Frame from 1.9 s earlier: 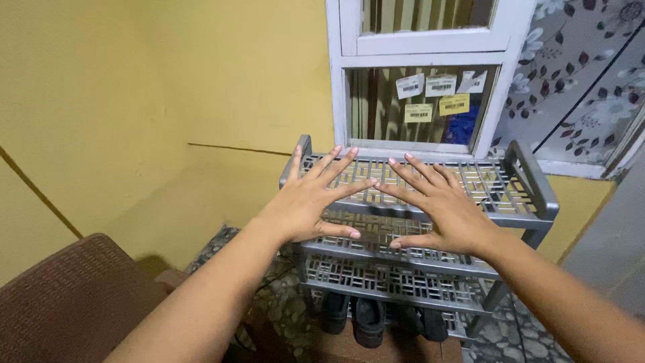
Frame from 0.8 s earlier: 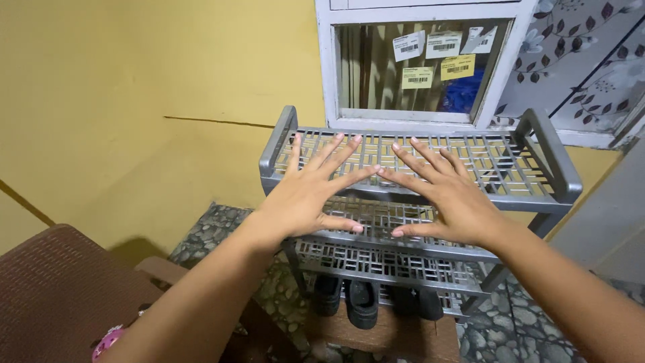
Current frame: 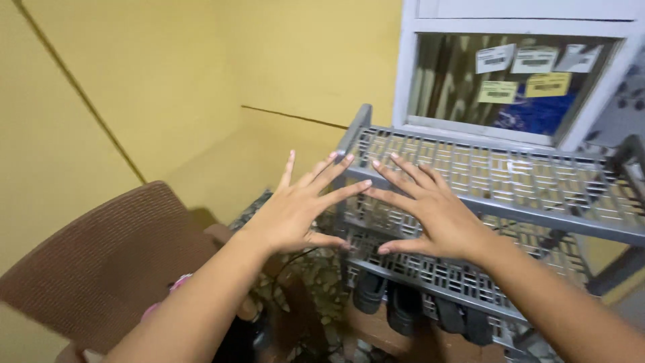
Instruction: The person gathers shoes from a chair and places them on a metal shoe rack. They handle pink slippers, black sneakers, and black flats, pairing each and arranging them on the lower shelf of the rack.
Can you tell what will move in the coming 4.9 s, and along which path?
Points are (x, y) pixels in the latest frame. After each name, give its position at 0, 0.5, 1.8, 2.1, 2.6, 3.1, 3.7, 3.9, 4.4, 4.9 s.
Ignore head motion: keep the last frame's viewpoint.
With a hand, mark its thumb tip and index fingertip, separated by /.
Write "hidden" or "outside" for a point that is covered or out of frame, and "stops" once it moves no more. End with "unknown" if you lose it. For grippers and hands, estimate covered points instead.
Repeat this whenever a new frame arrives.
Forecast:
left hand: (346, 250)/(363, 187) (234, 272)/(247, 203) (128, 310)/(140, 245) (146, 306)/(154, 249) (190, 316)/(187, 264) (205, 323)/(197, 274) (216, 324)/(208, 282) (219, 324)/(213, 283) (221, 332)/(214, 286) (222, 336)/(215, 286)
right hand: (379, 257)/(366, 193) (266, 269)/(248, 208) (134, 305)/(126, 257) (151, 301)/(142, 261) (194, 307)/(178, 277) (204, 312)/(188, 286) (219, 316)/(204, 293) (221, 320)/(203, 294) (223, 324)/(208, 298) (230, 318)/(211, 301)

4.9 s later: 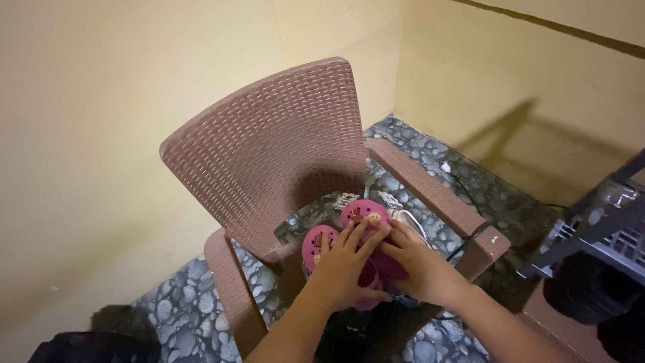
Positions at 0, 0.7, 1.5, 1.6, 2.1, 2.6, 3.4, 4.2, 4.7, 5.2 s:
pink clog slipper with charms: (375, 236) (375, 236) (375, 236) (375, 236) (375, 236) (376, 237) (376, 234) (381, 226) stops
pink clog slipper with charms: (339, 265) (339, 265) (339, 265) (339, 265) (339, 265) (339, 265) (339, 265) (344, 253) (341, 253) (331, 270)
left hand: (385, 302)/(386, 229) (387, 303)/(386, 233) (385, 304)/(385, 233) (387, 304)/(384, 232) (385, 305)/(384, 235) (393, 301)/(387, 227) (389, 291)/(392, 222) (374, 283)/(387, 223) (377, 269)/(378, 220) (368, 268)/(358, 239)
right hand: (397, 280)/(373, 247) (395, 283)/(372, 243) (395, 290)/(370, 244) (397, 289)/(371, 245) (395, 289)/(374, 245) (393, 284)/(377, 243) (387, 282)/(376, 232) (390, 270)/(377, 232) (385, 268)/(372, 238) (383, 267)/(367, 249)

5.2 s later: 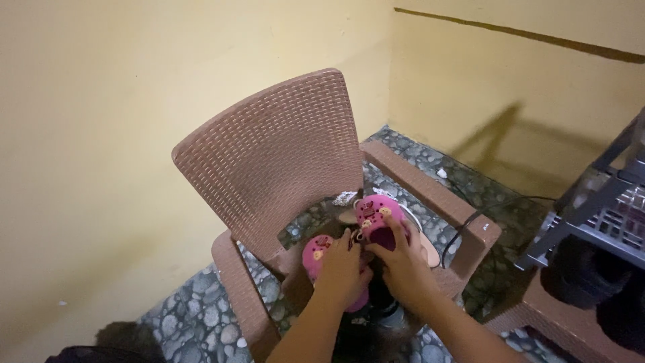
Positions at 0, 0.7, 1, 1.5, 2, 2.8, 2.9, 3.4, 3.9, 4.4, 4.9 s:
pink clog slipper with charms: (383, 227) (386, 228) (391, 226) (467, 230) outside outside outside outside outside outside outside
pink clog slipper with charms: (332, 270) (335, 272) (330, 291) stops
left hand: (368, 270)/(358, 241) (378, 267)/(369, 237) (382, 265)/(366, 224) (437, 266)/(426, 208) outside outside outside outside outside outside outside
right hand: (384, 267)/(367, 249) (387, 269)/(369, 235) (391, 268)/(384, 226) (441, 280)/(450, 216) outside outside outside outside outside outside outside

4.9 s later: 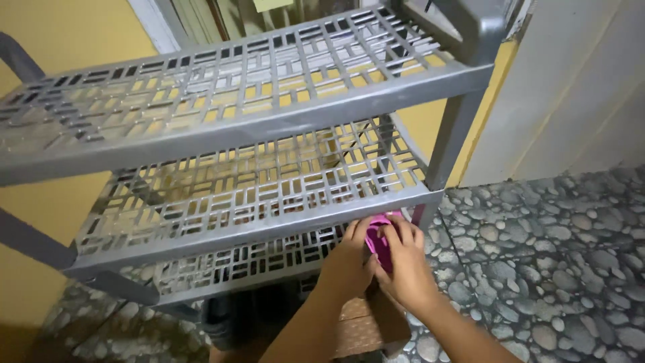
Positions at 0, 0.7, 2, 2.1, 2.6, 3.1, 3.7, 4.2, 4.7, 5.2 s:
pink clog slipper with charms: (383, 236) (375, 223) (378, 227) (378, 230) (375, 228) (390, 225) stops
left hand: (370, 261)/(372, 218) (366, 244)/(358, 215) (343, 270)/(357, 228) (338, 265)/(356, 232) (337, 268)/(346, 240) (296, 273)/(292, 270) outside unknown
right hand: (375, 262)/(378, 228) (374, 256)/(374, 207) (382, 266)/(369, 216) (379, 267)/(369, 218) (371, 266)/(368, 222) (295, 248)/(275, 241) outside unknown

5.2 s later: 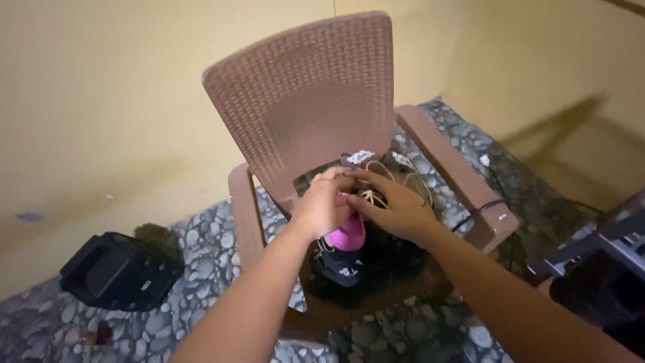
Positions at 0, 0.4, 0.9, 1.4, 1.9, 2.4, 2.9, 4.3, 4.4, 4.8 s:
pink clog slipper with charms: (345, 227) (337, 225) (339, 221) (408, 207) outside outside outside outside outside outside
left hand: (347, 206)/(359, 189) (351, 218)/(351, 200) (339, 233)/(343, 197) (388, 206)/(420, 170) (609, 248)/outside outside outside outside outside outside
right hand: (349, 204)/(351, 178) (349, 223)/(346, 194) (341, 240)/(344, 190) (398, 222)/(419, 161) outside outside outside outside outside outside

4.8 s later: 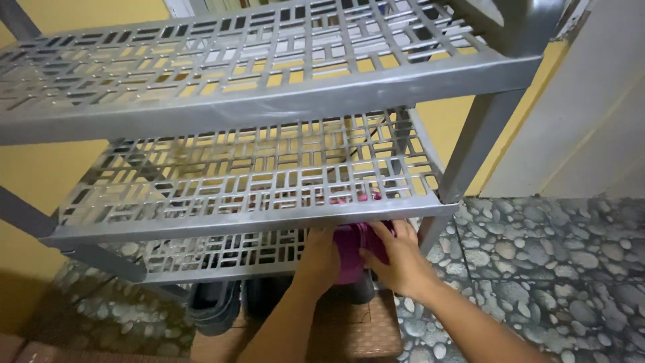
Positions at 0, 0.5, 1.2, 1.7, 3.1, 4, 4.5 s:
pink clog slipper with charms: (378, 232) (376, 235) (379, 236) (381, 240) (384, 242) stops
left hand: (330, 243)/(344, 221) (327, 238)/(332, 212) (361, 270)/(353, 217) (352, 270)/(347, 222) (346, 264)/(338, 240) (336, 271)/(331, 233) (340, 271)/(342, 240)
right hand: (367, 256)/(369, 221) (378, 272)/(368, 217) (373, 277)/(368, 224) (380, 279)/(372, 227) (385, 280)/(373, 227) (388, 279)/(373, 229) (392, 282)/(375, 228)

